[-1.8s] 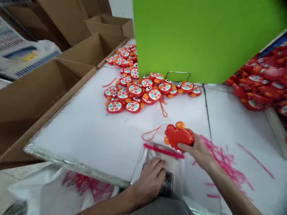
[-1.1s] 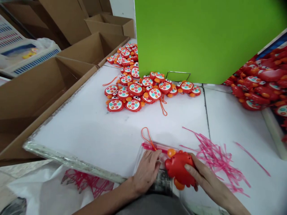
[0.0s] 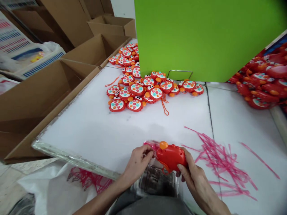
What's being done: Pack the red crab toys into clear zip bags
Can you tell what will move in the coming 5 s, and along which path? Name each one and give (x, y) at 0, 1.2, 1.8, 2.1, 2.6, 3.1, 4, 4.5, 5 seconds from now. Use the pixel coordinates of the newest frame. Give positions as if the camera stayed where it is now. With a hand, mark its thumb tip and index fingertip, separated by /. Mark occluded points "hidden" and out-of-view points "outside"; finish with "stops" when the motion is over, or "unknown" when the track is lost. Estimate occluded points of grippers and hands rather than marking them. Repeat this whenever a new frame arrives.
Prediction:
red crab toy: (171, 157) (167, 171) (161, 175) (161, 181) (158, 180) (160, 178) (163, 180) (60, 102) hidden
clear zip bag: (158, 170) (162, 169) (160, 172) (160, 173) (159, 173) (160, 173) (160, 176) (57, 102) hidden
left hand: (152, 152)/(154, 155) (155, 154)/(156, 160) (153, 150)/(154, 157) (153, 149)/(153, 154) (155, 155)/(161, 159) (149, 153)/(150, 157) (147, 158)/(147, 164) (72, 127)/(63, 120) (133, 110)/(136, 102)
right hand: (182, 167)/(181, 149) (178, 169)/(171, 162) (166, 171)/(162, 167) (166, 169)/(167, 173) (157, 153)/(153, 155) (232, 165)/(233, 165) (180, 164)/(176, 169) (215, 171)/(210, 162) (221, 163)/(216, 152)

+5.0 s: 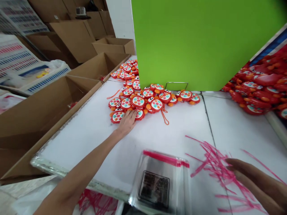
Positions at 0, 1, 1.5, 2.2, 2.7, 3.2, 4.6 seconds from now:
red crab toy: (138, 114) (178, 157) (179, 163) (189, 183) (175, 167) (176, 179) (173, 192)
clear zip bag: (157, 183) (157, 183) (163, 185) (163, 185) (165, 187) (166, 188) (171, 184)
left hand: (135, 121)/(138, 113) (162, 177)/(165, 176) (167, 181)/(170, 174) (169, 177)/(171, 177) (167, 178)/(166, 179) (159, 164)/(160, 170) (160, 166)/(160, 169)
right hand: (227, 174)/(220, 162) (185, 158)/(182, 151) (185, 165)/(184, 158) (199, 184)/(189, 169) (185, 175)/(183, 157) (185, 175)/(176, 164) (238, 178)/(234, 176)

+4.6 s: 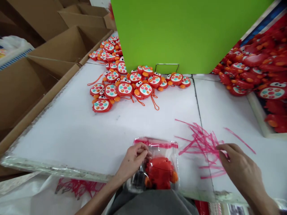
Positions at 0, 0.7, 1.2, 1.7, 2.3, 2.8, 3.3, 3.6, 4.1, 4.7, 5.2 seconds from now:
red crab toy: (102, 105) (102, 105) (102, 105) (102, 105) (102, 105) (106, 107) (148, 116) (147, 115) (161, 123) (176, 152) (180, 170)
clear zip bag: hidden hidden hidden (151, 167) (156, 181) (153, 161) (153, 161) (153, 161) (153, 161) (155, 165) (154, 164)
right hand: (218, 152)/(215, 150) (180, 155)/(178, 159) (193, 166)/(188, 160) (183, 185)/(184, 163) (180, 186)/(181, 164) unknown

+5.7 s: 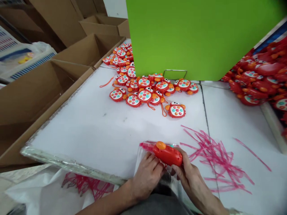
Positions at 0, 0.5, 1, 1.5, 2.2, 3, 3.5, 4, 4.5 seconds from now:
red crab toy: (168, 155) (166, 164) (159, 181) (161, 180) (166, 178) (159, 176) hidden hidden hidden
red crab toy: (177, 110) (177, 110) (177, 110) (177, 110) (177, 110) (177, 110) (176, 110) (176, 132) (176, 178)
left hand: (164, 168)/(165, 167) (150, 152)/(152, 157) (154, 156)/(160, 160) (155, 159)/(159, 165) (152, 156)/(153, 158) (144, 160)/(137, 163) unknown
right hand: (176, 165)/(175, 149) (177, 165)/(172, 150) (161, 160)/(156, 160) (165, 155)/(163, 157) (194, 161)/(190, 159) (188, 159)/(180, 163) (177, 117)/(170, 105) unknown

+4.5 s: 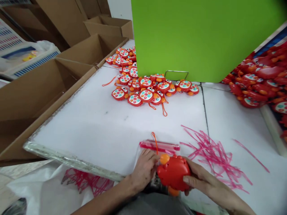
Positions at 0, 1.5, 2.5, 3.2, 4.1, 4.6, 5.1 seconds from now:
red crab toy: (175, 173) (157, 177) (162, 172) (162, 172) hidden hidden hidden
red crab toy: (146, 96) (146, 96) (146, 96) (146, 96) (145, 95) (159, 116) (172, 159)
left hand: (157, 163)/(163, 160) (151, 152)/(154, 157) (149, 153)/(151, 155) (147, 153)/(148, 155) unknown
right hand: (184, 173)/(175, 157) (160, 158)/(159, 161) (227, 168)/(229, 173) (178, 157)/(176, 160) (151, 107)/(146, 94) (162, 116)/(162, 111) (180, 159)/(174, 150)

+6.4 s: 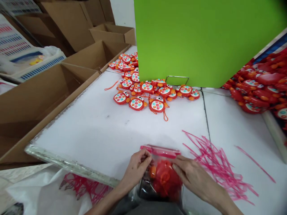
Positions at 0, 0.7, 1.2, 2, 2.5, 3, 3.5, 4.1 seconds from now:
red crab toy: (165, 178) (158, 183) (159, 180) (161, 180) (160, 182) (38, 92) hidden hidden
red crab toy: (157, 106) (157, 106) (157, 106) (157, 106) (157, 106) (157, 106) (158, 109) (173, 172)
clear zip bag: (160, 177) (158, 177) (156, 176) (158, 175) (156, 178) (38, 92) hidden hidden
left hand: (152, 157)/(152, 162) (155, 158)/(160, 163) (152, 157)/(154, 160) (149, 157)/(151, 158) (149, 164)/(142, 166) (141, 159)/(146, 152) (155, 167)/(160, 164) (153, 165)/(159, 157)
right hand: (174, 166)/(168, 165) (158, 156)/(155, 158) (215, 159)/(214, 161) (177, 162)/(176, 161) (185, 166)/(179, 169) (174, 124)/(170, 112) (160, 113)/(159, 105) (181, 176)/(174, 158)

